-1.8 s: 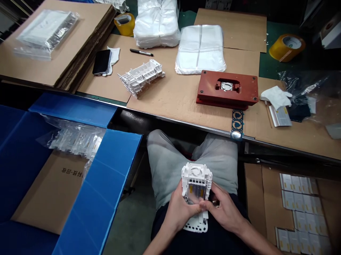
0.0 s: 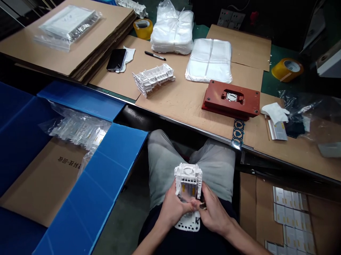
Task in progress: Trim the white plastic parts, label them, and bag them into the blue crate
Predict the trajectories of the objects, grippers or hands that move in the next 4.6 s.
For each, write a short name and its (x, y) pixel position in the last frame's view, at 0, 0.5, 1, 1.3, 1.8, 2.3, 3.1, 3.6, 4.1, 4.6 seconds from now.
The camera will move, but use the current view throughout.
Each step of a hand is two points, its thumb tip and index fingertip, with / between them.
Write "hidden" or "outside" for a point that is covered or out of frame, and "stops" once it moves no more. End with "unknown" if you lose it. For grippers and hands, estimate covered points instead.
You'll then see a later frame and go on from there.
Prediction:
trimming knife: (202, 205) (205, 202) (204, 196) (213, 191) (211, 200) (208, 198) (205, 192) (204, 197) (204, 202) (207, 201)
left hand: (200, 203)/(189, 181) (203, 204)/(192, 181) (198, 202)/(189, 177) (195, 206)/(189, 178) (198, 199)/(188, 174) (196, 199)/(189, 179) (195, 192)/(187, 172) (194, 205)/(177, 168) (199, 208)/(190, 185) (198, 208)/(191, 182)
right hand: (194, 199)/(191, 182) (197, 200)/(193, 181) (193, 195)/(190, 179) (197, 187)/(194, 175) (197, 194)/(194, 180) (195, 193)/(191, 181) (193, 189)/(190, 173) (191, 199)/(188, 181) (192, 201)/(190, 186) (196, 199)/(192, 184)

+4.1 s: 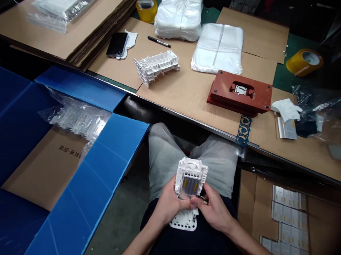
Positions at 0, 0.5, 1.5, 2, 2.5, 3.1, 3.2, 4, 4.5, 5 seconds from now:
white plastic housing with silver label: (189, 191) (192, 190) (194, 179) (202, 184) (199, 183) (187, 168) stops
black square fan gasket: (242, 140) (242, 140) (242, 140) (240, 137) (283, 130) (195, 169) stops
trimming knife: (204, 198) (208, 197) hidden hidden (313, 156) (226, 175) stops
left hand: (199, 204)/(190, 180) (198, 204)/(192, 178) (199, 166)/(196, 158) (206, 167)/(200, 157) (200, 163)/(194, 155) (190, 167)/(186, 171) (190, 169)/(184, 174) (191, 170)/(186, 175) stops
right hand: (192, 196)/(190, 182) (196, 195)/(193, 180) (233, 156)/(226, 153) (247, 140)/(245, 138) (285, 139)/(294, 136) (207, 167)/(209, 153) (206, 168)/(208, 153) stops

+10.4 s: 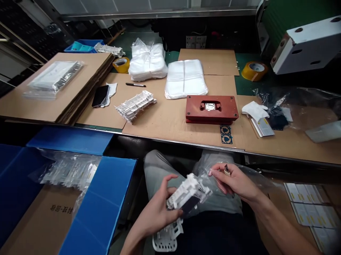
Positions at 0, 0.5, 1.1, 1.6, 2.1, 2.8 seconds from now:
white plastic housing with silver label: (180, 209) (182, 202) (183, 191) (183, 194) (188, 196) (183, 189)
trimming knife: (228, 174) (221, 185) (202, 218) (206, 192) (209, 193) (202, 195)
clear plastic bag: (212, 169) (212, 169) (195, 176) (181, 180) (184, 183) (183, 187)
left hand: (180, 211)/(176, 174) (188, 200)/(184, 180) (171, 178)/(176, 183) (168, 184)/(172, 196) (172, 183)/(176, 188) (161, 189)/(169, 187)
right hand: (211, 171)/(210, 177) (215, 189)/(218, 197) (200, 220)/(197, 215) (192, 200)/(199, 201) (198, 206)/(206, 206) (188, 199)/(194, 206)

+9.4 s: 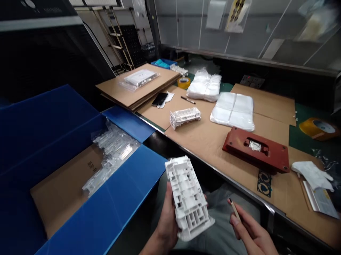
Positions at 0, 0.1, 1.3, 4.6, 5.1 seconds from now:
white plastic housing: (188, 197) (186, 200) (194, 221) (174, 210) (182, 204)
trimming knife: hidden (235, 218) (232, 229) (219, 233) (236, 223)
left hand: (172, 184)/(200, 190) (170, 185)/(195, 187) (175, 199)/(209, 214) outside/(176, 196) (167, 193)/(185, 186)

